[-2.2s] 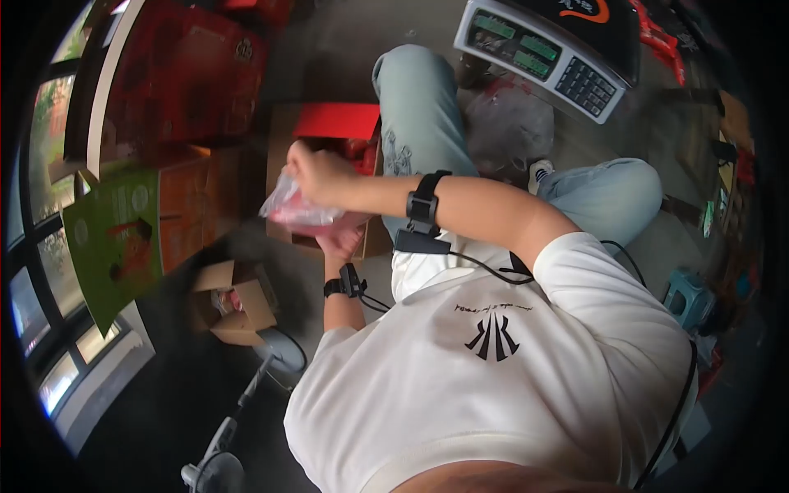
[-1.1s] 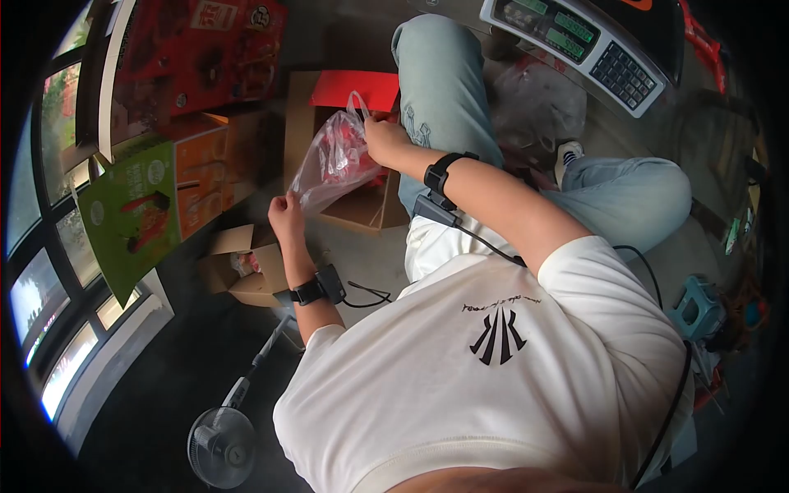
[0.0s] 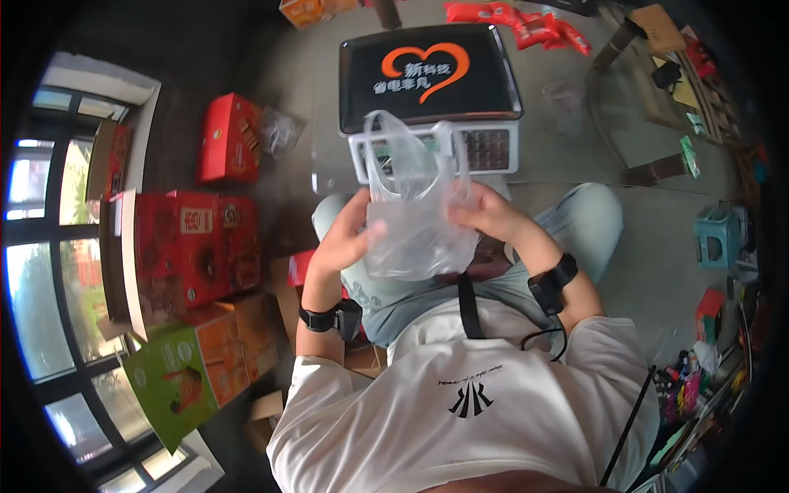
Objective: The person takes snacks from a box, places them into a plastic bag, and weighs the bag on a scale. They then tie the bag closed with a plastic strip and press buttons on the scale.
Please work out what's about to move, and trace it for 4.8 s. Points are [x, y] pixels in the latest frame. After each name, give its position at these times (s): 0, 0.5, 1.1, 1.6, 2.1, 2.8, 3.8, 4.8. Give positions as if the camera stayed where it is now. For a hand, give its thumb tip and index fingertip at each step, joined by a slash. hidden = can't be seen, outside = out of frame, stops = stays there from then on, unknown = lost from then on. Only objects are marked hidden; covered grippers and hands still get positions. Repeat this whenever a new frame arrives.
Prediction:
clear plastic bag: [417, 210] [472, 123] [397, 53] [436, 71] [481, 41] [499, 45] [480, 46] [463, 73]
red snack packet: [533, 36] [533, 36] [533, 36] [527, 39] [558, 63] [481, 41] [465, 38] [425, 69]
red snack packet: [540, 23] [540, 23] [540, 23] [540, 23] [540, 23] [540, 23] [533, 33] [471, 112]
left hand: [389, 238]/[394, 209] [319, 72]/[315, 68] [450, 148]/[440, 150] [470, 151]/[461, 156] [459, 134]/[465, 123] [487, 145]/[493, 103] [437, 138]/[439, 123] [434, 180]/[426, 144]
right hand: [450, 214]/[439, 195] [551, 109]/[534, 82] [545, 40]/[541, 7] [532, 56]/[548, 40] [542, 71]/[564, 65] [521, 77]/[529, 56] [535, 54]/[542, 34] [463, 98]/[461, 74]

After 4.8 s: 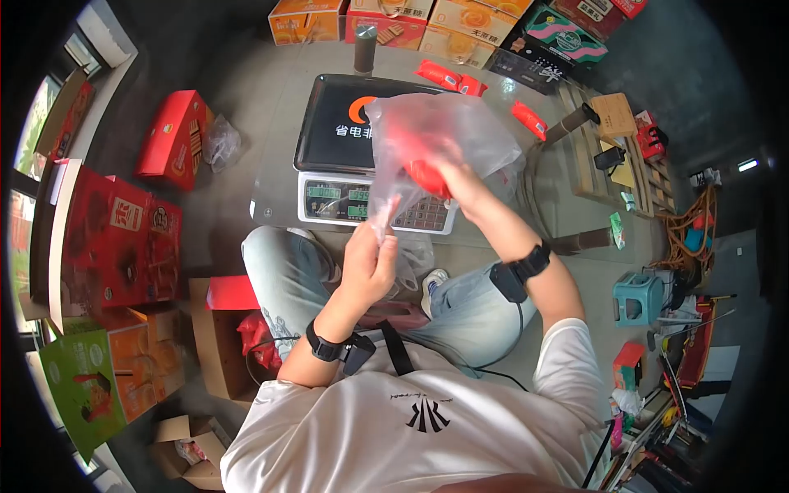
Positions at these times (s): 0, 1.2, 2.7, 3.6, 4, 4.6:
clear plastic bag: [438, 142] [407, 137] [382, 130] [372, 112] stops
red snack packet: [530, 120] [523, 112] [399, 131] [392, 124] [385, 118] [389, 131]
red snack packet: [470, 86] [470, 86] hidden [470, 90] [474, 91] [483, 125]
left hand: [388, 234]/[386, 199] [375, 192]/[380, 190] [352, 190]/[348, 186] [339, 155]/[344, 168] [304, 175]/[310, 185] [306, 141]/[322, 142]
right hand: [425, 161]/[427, 138] [518, 118]/[535, 106] [386, 148]/[416, 95] [473, 100]/[485, 83] [459, 110]/[462, 96] [471, 163]/[492, 145]

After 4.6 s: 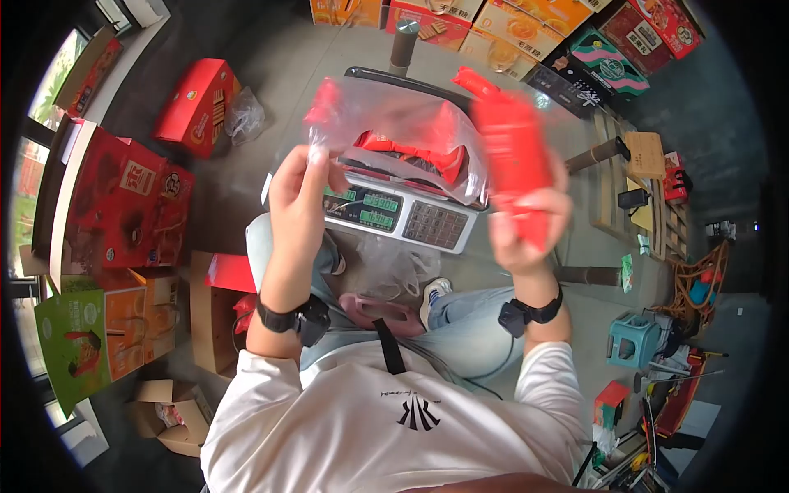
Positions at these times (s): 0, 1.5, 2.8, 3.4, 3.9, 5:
clear plastic bag: [394, 136] [367, 110] [391, 146] [387, 147] [375, 159] [434, 95]
red snack packet: [413, 153] [378, 109] hidden hidden hidden hidden
red snack packet: [475, 84] [470, 80] [364, 186] [401, 140] [384, 163] [447, 131]
left hand: [321, 153]/[339, 155] [322, 164]/[339, 137] [279, 175]/[284, 184] [308, 179]/[315, 185] [279, 159]/[288, 161] outside
right hand: [494, 209]/[522, 194] [476, 97]/[482, 78] [375, 208]/[387, 159] [445, 138]/[440, 132] [427, 160]/[429, 152] [611, 38]/[605, 36]

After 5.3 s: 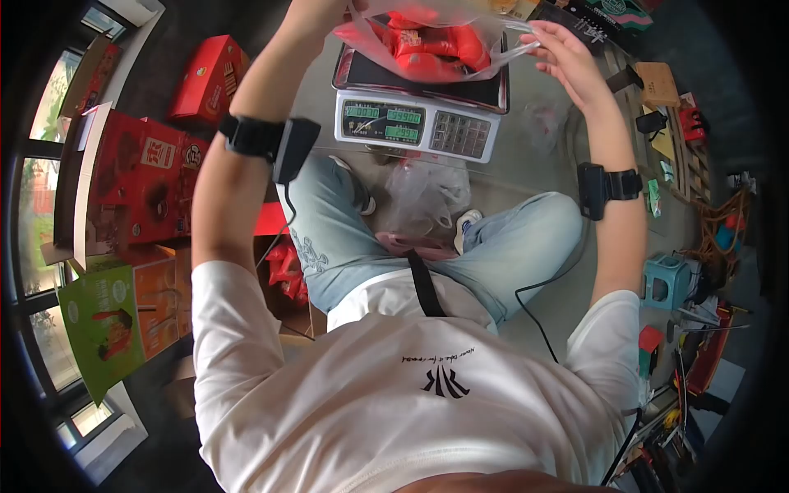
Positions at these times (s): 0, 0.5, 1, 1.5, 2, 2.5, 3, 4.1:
clear plastic bag: [425, 39] [415, 52] [415, 52] [415, 43] [421, 28] [429, 31] [433, 40] [432, 45]
red snack packet: [429, 64] [420, 79] [420, 79] [420, 75] hidden hidden hidden hidden
left hand: outside [312, 67]/[319, 66] [400, 69]/[377, 41] [400, 54]/[383, 33] [424, 54]/[418, 49] [420, 40]/[425, 41] [442, 64]/[448, 64] [448, 93]/[449, 84]
right hand: [539, 32]/[530, 27] [564, 130]/[563, 131] [492, 93]/[526, 61] [420, 84]/[434, 57] [480, 57]/[464, 56] [463, 63]/[450, 68] [440, 81]/[439, 72] [438, 128]/[445, 112]

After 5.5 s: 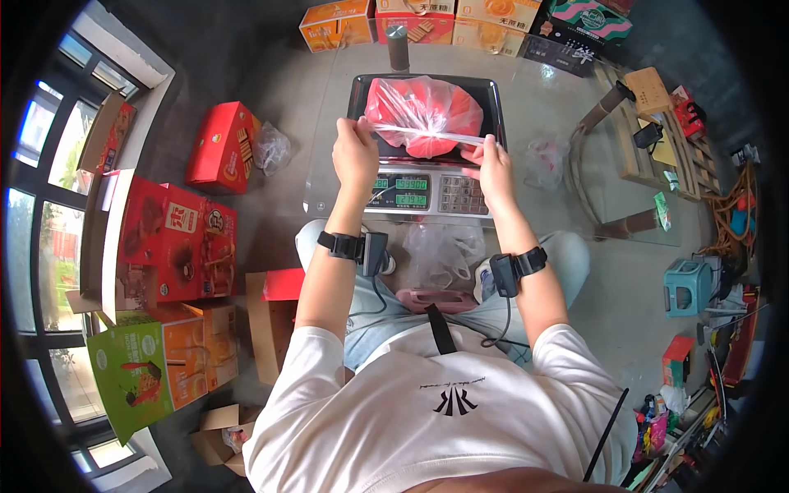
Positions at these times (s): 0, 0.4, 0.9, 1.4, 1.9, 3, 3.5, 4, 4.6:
clear plastic bag: [423, 117] [421, 85] [412, 60] [427, 109] [427, 109] [427, 109] [427, 109] [437, 111] [443, 109]
left hand: [364, 122]/[359, 133] [356, 30]/[358, 41] [335, 9]/[351, 11] [327, 88]/[331, 90] [292, 194]/[295, 195] [302, 190]/[306, 193] [394, 66]/[385, 68] [458, 75]/[439, 64] [443, 95]/[433, 87]
right hand: [488, 136]/[476, 156] [499, 39]/[481, 51] [494, 12]/[476, 26] [528, 90]/[513, 98] [562, 167]/[558, 173] [485, 187]/[498, 171] [482, 188]/[502, 169] stops

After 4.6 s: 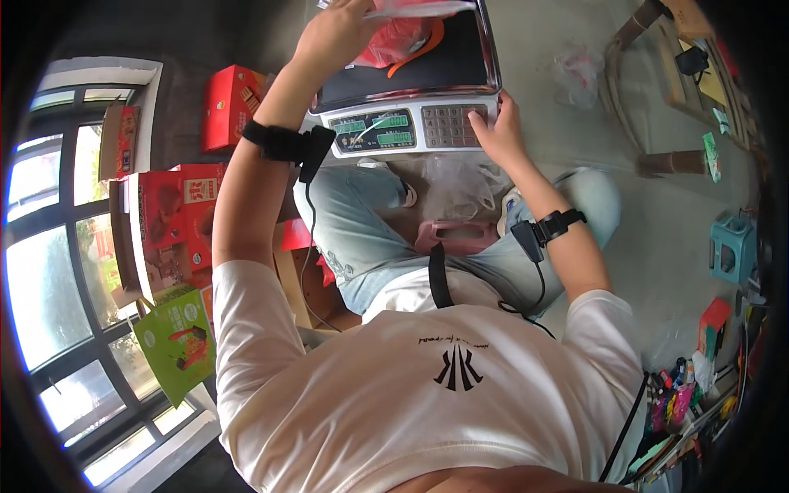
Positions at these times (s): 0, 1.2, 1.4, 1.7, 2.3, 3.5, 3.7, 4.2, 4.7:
clear plastic bag: [394, 35] [275, 315] [291, 323] [315, 303] [333, 296] [292, 263] [342, 227] [615, 80] [553, 73]
left hand: [381, 21]/[367, 14] [256, 324]/[246, 321] [280, 325]/[281, 317] [302, 314]/[307, 301] [316, 305]/[313, 297] [270, 291]/[265, 293] [351, 321]/[343, 333] [363, 186]/[366, 170] [341, 170]/[342, 162]
right hand: [476, 115]/[499, 87] [239, 318]/[245, 312] [248, 331]/[253, 325] [275, 293]/[281, 293] [319, 294]/[323, 271] [305, 223]/[303, 249] [343, 207]/[331, 217] [671, 101]/[662, 86] [508, 112]/[523, 92]

